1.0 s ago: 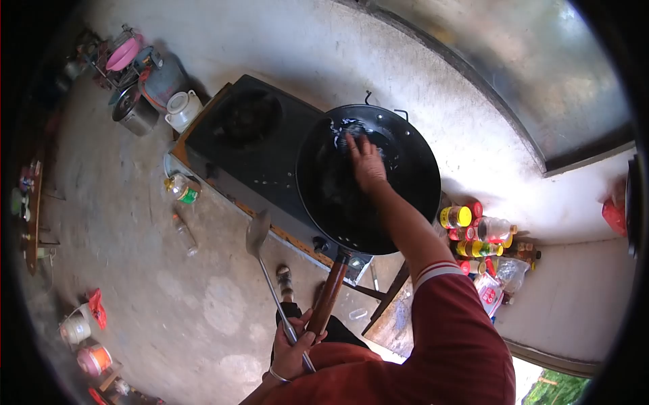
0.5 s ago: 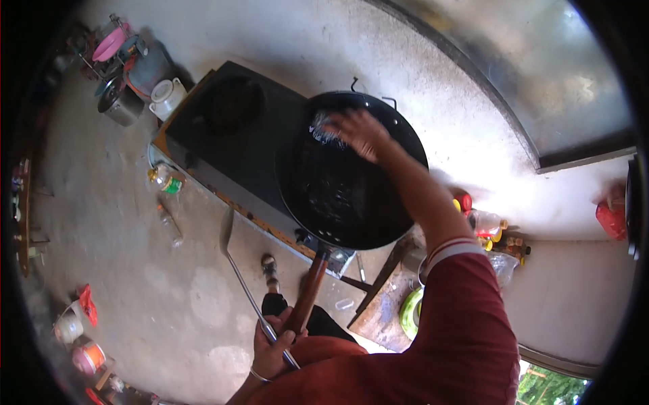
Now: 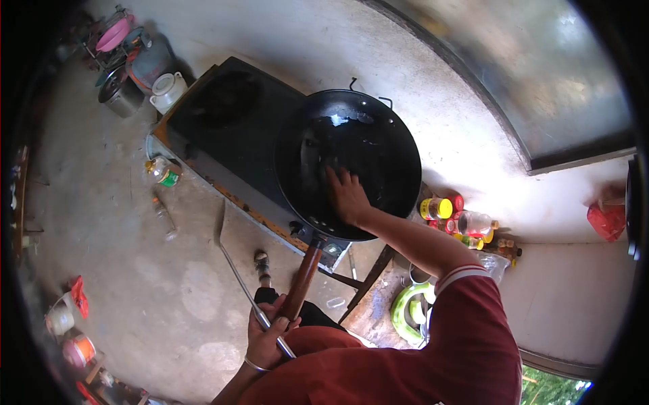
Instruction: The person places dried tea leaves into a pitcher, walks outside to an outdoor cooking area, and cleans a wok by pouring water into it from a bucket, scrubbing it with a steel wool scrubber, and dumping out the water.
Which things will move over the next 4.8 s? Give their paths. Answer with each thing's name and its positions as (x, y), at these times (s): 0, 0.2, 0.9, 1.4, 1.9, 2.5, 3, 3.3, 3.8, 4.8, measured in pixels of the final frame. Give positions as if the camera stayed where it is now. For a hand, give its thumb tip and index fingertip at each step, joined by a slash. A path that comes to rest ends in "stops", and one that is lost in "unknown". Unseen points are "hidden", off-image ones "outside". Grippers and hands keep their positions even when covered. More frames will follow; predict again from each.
long metal spatula: (235, 273) (241, 274) (241, 277) (237, 258) (283, 232) (304, 215) (338, 197) (340, 180) (325, 200) (159, 253)
steel wool scrubber: (333, 170) (346, 127) (362, 177) (353, 176) (366, 182) (362, 173) (384, 188) (384, 150) (397, 272) (382, 302)
left hand: (285, 321)/(272, 306) (284, 320)/(271, 307) (289, 321)/(274, 307) (277, 319)/(266, 310) (275, 302)/(267, 288) (294, 271)/(290, 274) (324, 200)/(332, 211) (324, 213)/(308, 213) (316, 244)/(306, 244) (177, 293)/(171, 292)
right hand: (340, 196)/(333, 173) (344, 141)/(346, 125) (358, 185)/(357, 176) (354, 186)/(349, 173) (374, 174)/(372, 158) (372, 169)/(374, 158) (403, 183)/(409, 174) (400, 170)/(409, 159) (416, 280)/(423, 270) (307, 277)/(309, 276)

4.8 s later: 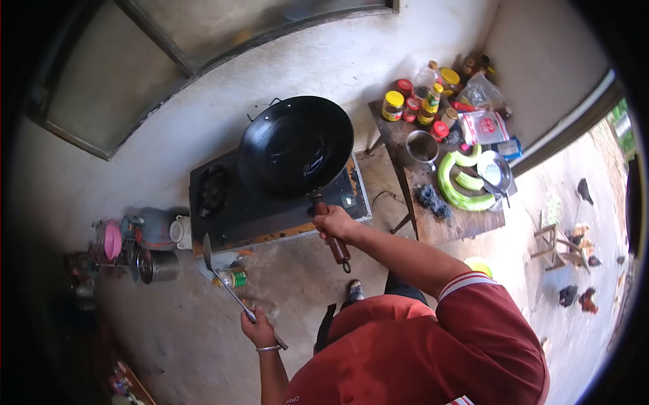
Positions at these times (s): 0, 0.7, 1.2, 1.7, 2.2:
black wok with wooden handle: (296, 148) (439, 251) (513, 334) (513, 374) (555, 301)
long metal spatula: (229, 290) (306, 325) (360, 326) (396, 320) (396, 352)
left hand: (259, 308)/(256, 311) (308, 350)/(303, 351) (352, 347)/(347, 347) (383, 338)/(378, 334) (401, 366)/(396, 369)
right hand: (315, 223)/(319, 222) (431, 344)/(435, 342) (476, 382)/(477, 382) (489, 388)/(489, 390) (547, 316)/(546, 320)

